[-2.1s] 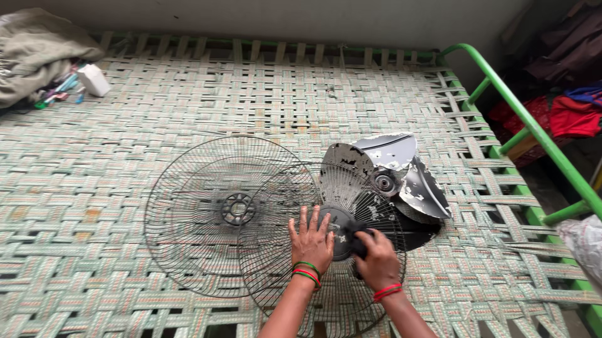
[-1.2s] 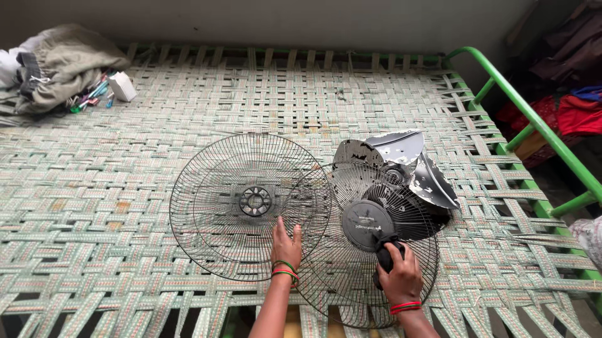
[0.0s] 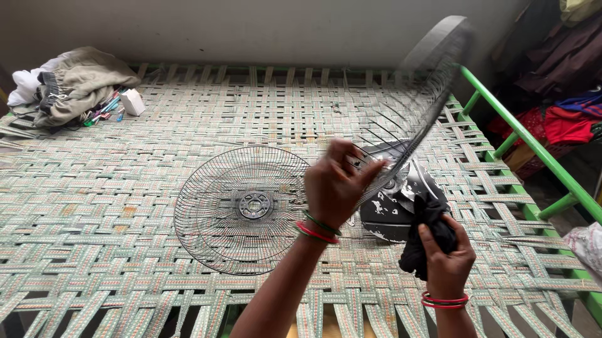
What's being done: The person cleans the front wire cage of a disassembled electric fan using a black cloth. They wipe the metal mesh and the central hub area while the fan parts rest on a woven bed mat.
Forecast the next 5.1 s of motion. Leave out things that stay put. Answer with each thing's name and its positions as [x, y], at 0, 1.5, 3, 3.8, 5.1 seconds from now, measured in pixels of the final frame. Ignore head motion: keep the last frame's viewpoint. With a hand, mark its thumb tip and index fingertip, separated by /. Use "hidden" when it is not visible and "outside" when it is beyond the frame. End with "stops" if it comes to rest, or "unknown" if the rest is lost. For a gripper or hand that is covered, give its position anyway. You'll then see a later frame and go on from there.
wire fan cage with solid black hub: [419, 122] [402, 188] [448, 179] stops
wire fan cage with open ring hub: [254, 206] [256, 211] [323, 231] stops
black cloth: [426, 237] [376, 244] [365, 270] [342, 242] [319, 231]
left hand: [384, 164]/[357, 158] [310, 249]/[314, 236] [334, 280]/[306, 238] [334, 280]/[308, 240] [333, 281]/[301, 241]
right hand: [423, 228]/[438, 216] [376, 253]/[372, 234] [372, 281]/[362, 264] [345, 252]/[339, 231] [321, 242]/[316, 223]

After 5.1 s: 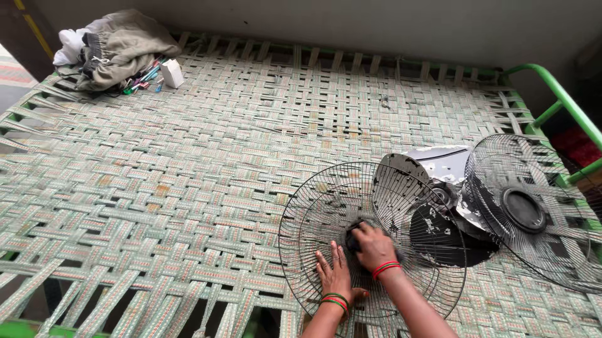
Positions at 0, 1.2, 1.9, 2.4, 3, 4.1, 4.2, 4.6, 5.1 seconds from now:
wire fan cage with open ring hub: [364, 239] [363, 239] [378, 241] stops
black cloth: [357, 239] [308, 232] [339, 227] [352, 248] [352, 236] [339, 255] [323, 239] [357, 266] [319, 254]
left hand: [366, 294]/[335, 246] [342, 245]/[326, 228] [347, 240]/[357, 228] [372, 252]/[380, 246] [366, 238]/[364, 223] [354, 267]/[364, 253] [337, 243]/[341, 234] [376, 266]/[380, 254] [331, 260]/[329, 251]
right hand: [358, 251]/[355, 230] [376, 290]/[380, 258] [381, 295]/[389, 265] [381, 295]/[392, 264] [381, 296]/[391, 264] [377, 293]/[385, 259] stops

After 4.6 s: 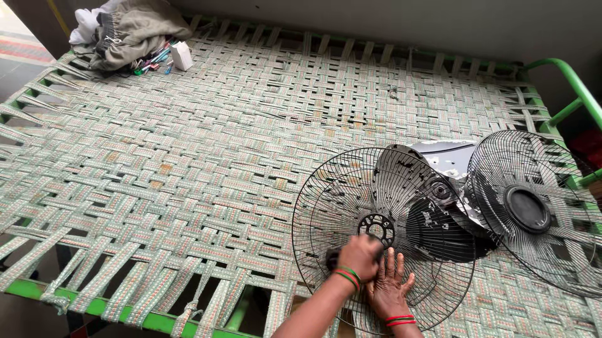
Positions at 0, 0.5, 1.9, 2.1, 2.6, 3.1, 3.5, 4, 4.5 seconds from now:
black cloth: [350, 254] [315, 242] [384, 240] [367, 248] [362, 226] [338, 231] [342, 228] [341, 197] [359, 175]
left hand: [369, 256]/[374, 245] [326, 248]/[326, 240] [376, 247]/[389, 233] [358, 252]/[371, 241] [362, 238]/[365, 222] [333, 234]/[345, 219] [334, 231]/[344, 222] [344, 202]/[345, 187] [356, 188]/[363, 170]

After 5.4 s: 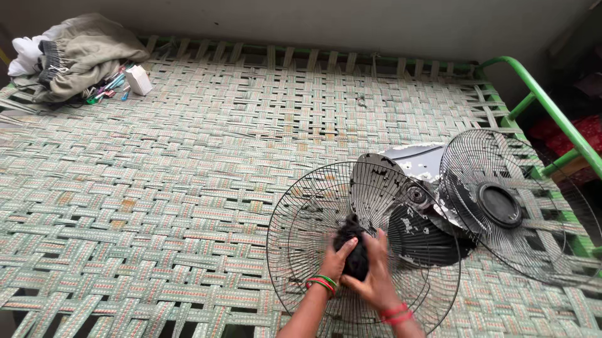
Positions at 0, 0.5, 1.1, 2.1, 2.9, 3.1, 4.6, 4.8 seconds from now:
black cloth: [353, 250] [367, 218] [339, 205] [341, 177] [342, 199] [343, 233] [346, 246] [389, 211]
left hand: [353, 241]/[350, 233] [357, 261]/[336, 237] [353, 265]/[340, 243] [355, 267]/[342, 243] [350, 267]/[335, 245] [349, 262]/[326, 239] stops
right hand: [345, 278]/[368, 237] [363, 229]/[364, 204] [347, 217]/[334, 196] [342, 193]/[335, 172] [343, 213]/[338, 194] [345, 245]/[340, 224] [356, 254]/[348, 234] [386, 217]/[391, 200]

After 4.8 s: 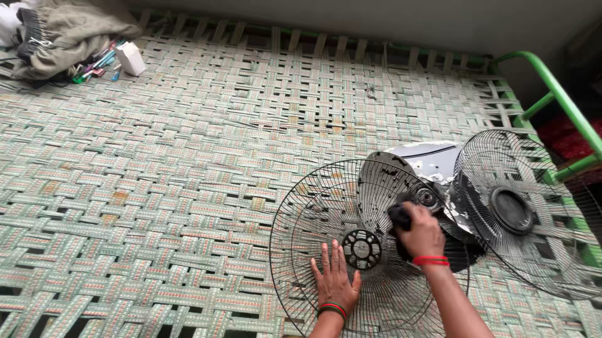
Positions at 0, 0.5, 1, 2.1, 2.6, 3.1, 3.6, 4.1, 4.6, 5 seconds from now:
black cloth: [402, 220] [361, 264] [369, 269] [353, 272] [354, 275] [367, 263] [341, 277] outside [380, 294] [399, 283]
left hand: [358, 271]/[337, 245] [349, 271]/[338, 246] [352, 272]/[340, 247] [348, 285]/[326, 250] [347, 286]/[323, 250] [350, 278]/[322, 248] [323, 254]/[322, 248] [347, 284]/[325, 250] [356, 286]/[339, 256] [367, 299]/[344, 258]
right hand: [398, 226]/[404, 208] [377, 280]/[365, 254] [373, 278]/[374, 255] [370, 284]/[355, 256] [366, 282]/[353, 257] [383, 277]/[370, 249] [353, 288]/[341, 264] outside/[382, 336] [399, 312]/[375, 287] [412, 292]/[397, 268]

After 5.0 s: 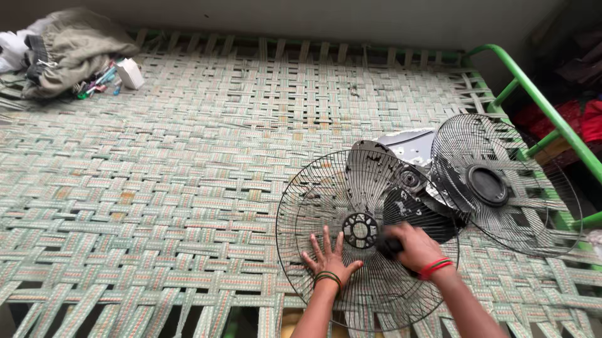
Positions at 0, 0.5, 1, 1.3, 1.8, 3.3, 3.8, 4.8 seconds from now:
wire fan cage with open ring hub: [359, 231] [360, 229] [342, 221] [346, 222] [356, 225] stops
black cloth: [390, 247] [392, 267] [342, 256] [384, 260] [387, 242] [361, 231] [358, 235] [328, 228]
left hand: [363, 265]/[340, 232] [358, 263]/[340, 232] [331, 242]/[321, 222] [352, 246]/[325, 224] [356, 249]/[335, 225] [351, 255]/[336, 229] [358, 248]/[367, 215] [350, 246]/[343, 231]
right hand: [403, 254]/[388, 234] [390, 287]/[393, 255] [348, 264]/[340, 243] [396, 273]/[378, 253] [394, 259]/[387, 232] [366, 245]/[362, 221] [366, 251]/[367, 219] [385, 253]/[397, 231]

